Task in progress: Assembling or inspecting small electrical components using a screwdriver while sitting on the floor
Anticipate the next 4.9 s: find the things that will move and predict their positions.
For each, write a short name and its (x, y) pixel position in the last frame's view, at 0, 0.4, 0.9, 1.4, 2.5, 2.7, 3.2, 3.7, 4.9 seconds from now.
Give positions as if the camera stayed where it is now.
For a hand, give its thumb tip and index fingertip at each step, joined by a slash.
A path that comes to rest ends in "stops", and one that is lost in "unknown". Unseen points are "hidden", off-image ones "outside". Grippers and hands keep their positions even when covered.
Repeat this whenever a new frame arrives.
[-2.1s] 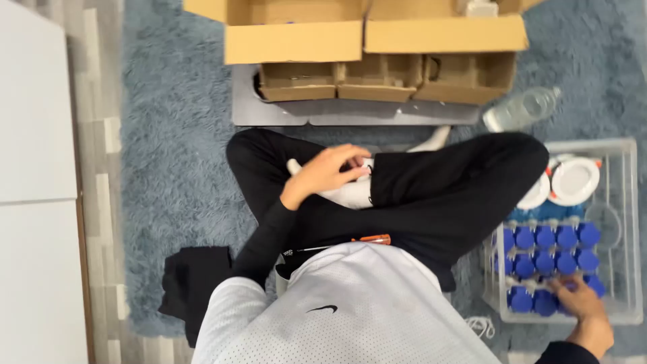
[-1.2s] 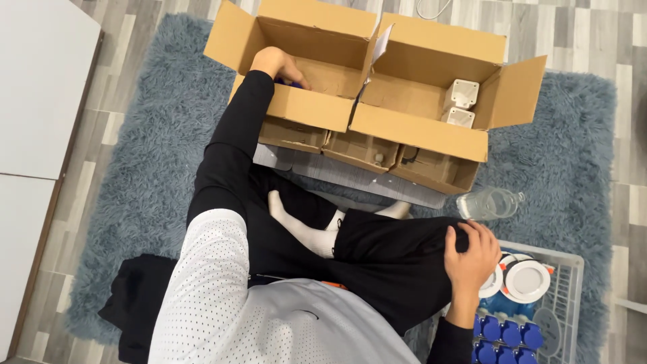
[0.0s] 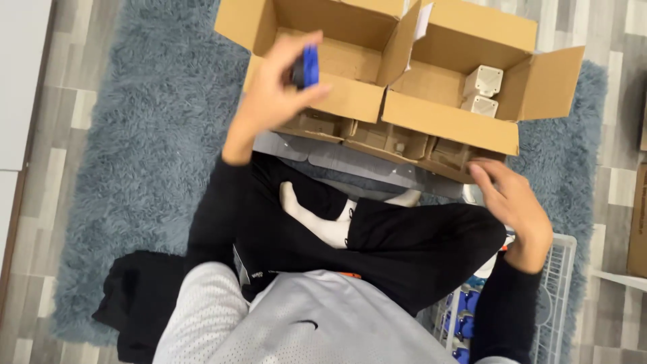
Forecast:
blue and black socket cover: (306, 67) (308, 163) (341, 179) (350, 170) (354, 160) (354, 160) (354, 160) (354, 160) (357, 167)
black rubber gasket: hidden hidden hidden hidden (372, 184) (371, 187) (369, 184) (361, 175) (357, 166)
left hand: (330, 87)/(323, 35) (312, 152)/(328, 141) (344, 197)/(353, 155) (355, 186)/(356, 153) (359, 191)/(366, 187) (357, 192)/(360, 195) (355, 193)/(356, 195) (350, 179)/(352, 181) (347, 171)/(349, 171)
right hand: (474, 168)/(468, 170) (436, 144)/(436, 142) (439, 159)/(445, 146) (437, 149)/(437, 133) (391, 181)/(393, 172) (388, 182)/(389, 175) (382, 181)/(383, 173) (367, 187)/(369, 181) (363, 174)/(360, 173)

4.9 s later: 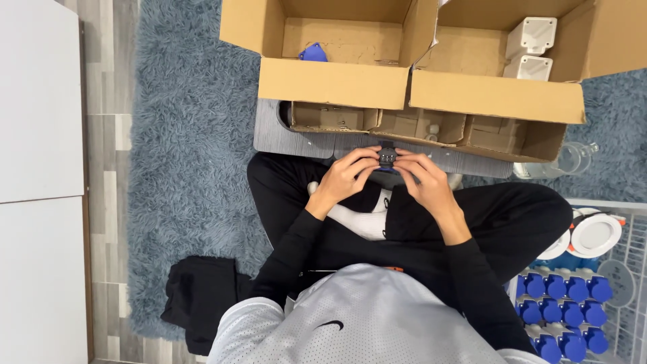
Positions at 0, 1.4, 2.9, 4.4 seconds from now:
blue and black socket cover: (387, 159) (386, 162) (388, 188) (364, 200)
black rubber gasket: (387, 157) (387, 161) (388, 183) (364, 197)
white plastic socket housing: (533, 36) (533, 36) (533, 36) (517, 37)
left hand: (377, 164)/(380, 164) (385, 172)/(377, 151) (379, 183)/(379, 172) (360, 206)/(367, 181)
right hand: (395, 165)/(392, 165) (404, 158)/(403, 147) (398, 181)/(399, 174) (510, 48)/(523, 39)

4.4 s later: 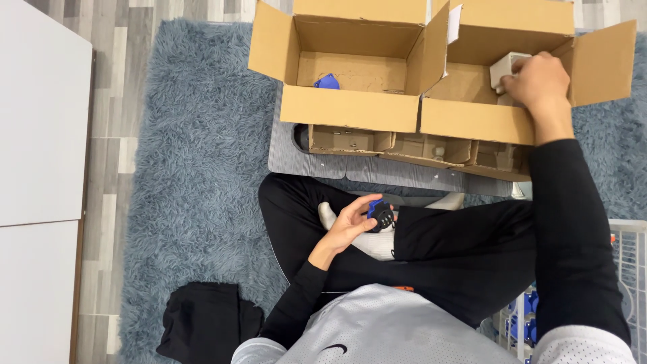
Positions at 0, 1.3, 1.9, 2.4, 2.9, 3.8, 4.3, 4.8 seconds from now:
blue and black socket cover: (381, 214) (398, 213) (399, 215) (368, 206) (369, 213) (371, 216) (396, 202) (372, 199)
white plastic socket housing: (508, 71) (411, 212) (410, 213) (382, 205) (383, 214) (383, 216) (410, 203) (386, 198)
small white threaded plug: (440, 152) (440, 152) (440, 152) (440, 152) hidden hidden hidden (447, 170)
left hand: (377, 221)/(382, 197) (408, 232)/(404, 201) (408, 235)/(408, 201) (378, 199)/(379, 184) (377, 205)/(379, 196) (379, 210)/(379, 200) (406, 195)/(405, 185) (380, 191)/(382, 184)
right hand: (502, 80)/(512, 73) (400, 232)/(409, 190) (400, 227)/(407, 198) (400, 211)/(402, 176) (401, 134)/(405, 141) (419, 140)/(427, 123) (430, 158)/(429, 142) (448, 179)/(445, 172)

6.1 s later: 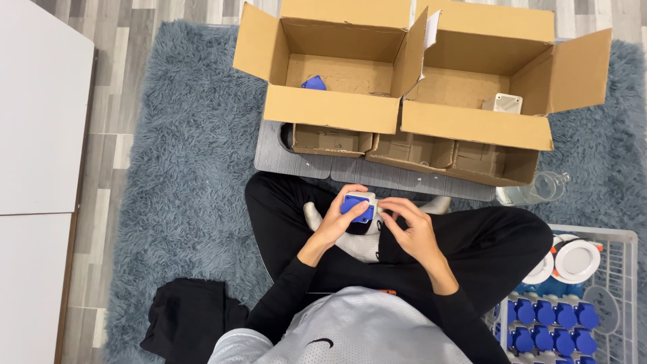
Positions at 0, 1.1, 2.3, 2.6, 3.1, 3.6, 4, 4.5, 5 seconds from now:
blue and black socket cover: (356, 208) (373, 228) (362, 177) (365, 176) (368, 175) stops
white plastic socket housing: (367, 205) (373, 213) (360, 183) (363, 182) (366, 181) stops
orange-handled screwdriver: (386, 291) (386, 291) (377, 292) (375, 292) (413, 236) (382, 146) (371, 144) (378, 143) (415, 140)
left hand: (368, 203)/(367, 188) (388, 233)/(378, 204) (374, 188)/(358, 164) (377, 185)/(357, 166) (379, 192)/(355, 162) (381, 197)/(364, 166) (358, 181)/(343, 158) (338, 160)/(328, 144) (338, 147)/(339, 130)
right hand: (381, 214)/(377, 204) (389, 207)/(379, 218) (380, 297)/(370, 295) (378, 297)/(374, 295) (421, 242)/(421, 222) (385, 152)/(399, 133) (375, 146)/(383, 128) (385, 144)/(394, 125) (449, 140)/(472, 121)

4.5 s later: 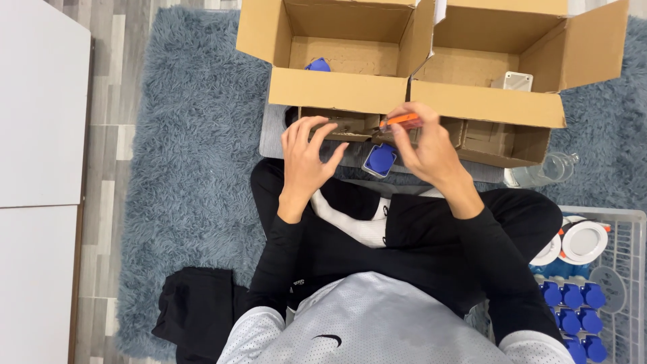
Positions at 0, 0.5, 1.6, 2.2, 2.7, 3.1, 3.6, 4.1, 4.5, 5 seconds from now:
orange-handled screwdriver: (388, 122) (427, 118) (444, 122) (437, 129) (463, 127) (455, 129) (443, 126) (423, 131) (416, 126) (412, 134)
small metal screw: hidden hidden (343, 123) (341, 133) (391, 159) (398, 158) (395, 152) (389, 154) hidden hidden
left hand: (346, 144)/(335, 127) (346, 130)/(346, 112) (336, 129)/(336, 127) (340, 135)/(338, 134) (377, 170)/(373, 149) (391, 184)/(385, 153) stops
right hand: (394, 125)/(403, 105) (461, 118)/(485, 98) (481, 122)/(504, 109) (474, 128)/(498, 113) (498, 113)/(539, 79) (475, 119)/(506, 88) (468, 118)/(493, 92) (441, 126)/(461, 95) (413, 122)/(434, 88) (432, 135)/(422, 93)

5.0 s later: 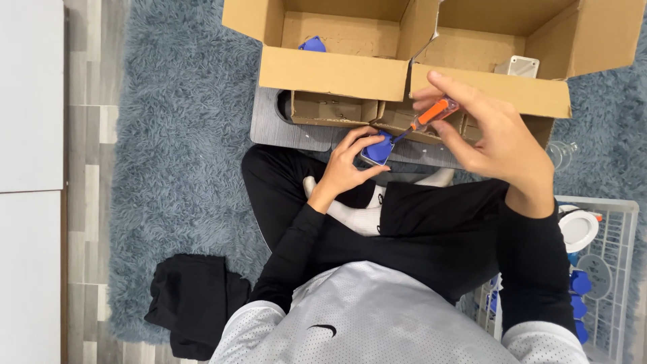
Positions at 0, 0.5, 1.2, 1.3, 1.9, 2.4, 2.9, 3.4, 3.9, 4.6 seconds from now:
right hand: (438, 122)/(429, 76) (406, 108)/(433, 67) (401, 107)/(427, 71) (411, 114)/(421, 72) (400, 111)/(423, 73) (414, 136)/(411, 95) (431, 134)/(411, 97) (408, 115)/(424, 87) (419, 140)/(414, 102) (413, 132)/(427, 96)

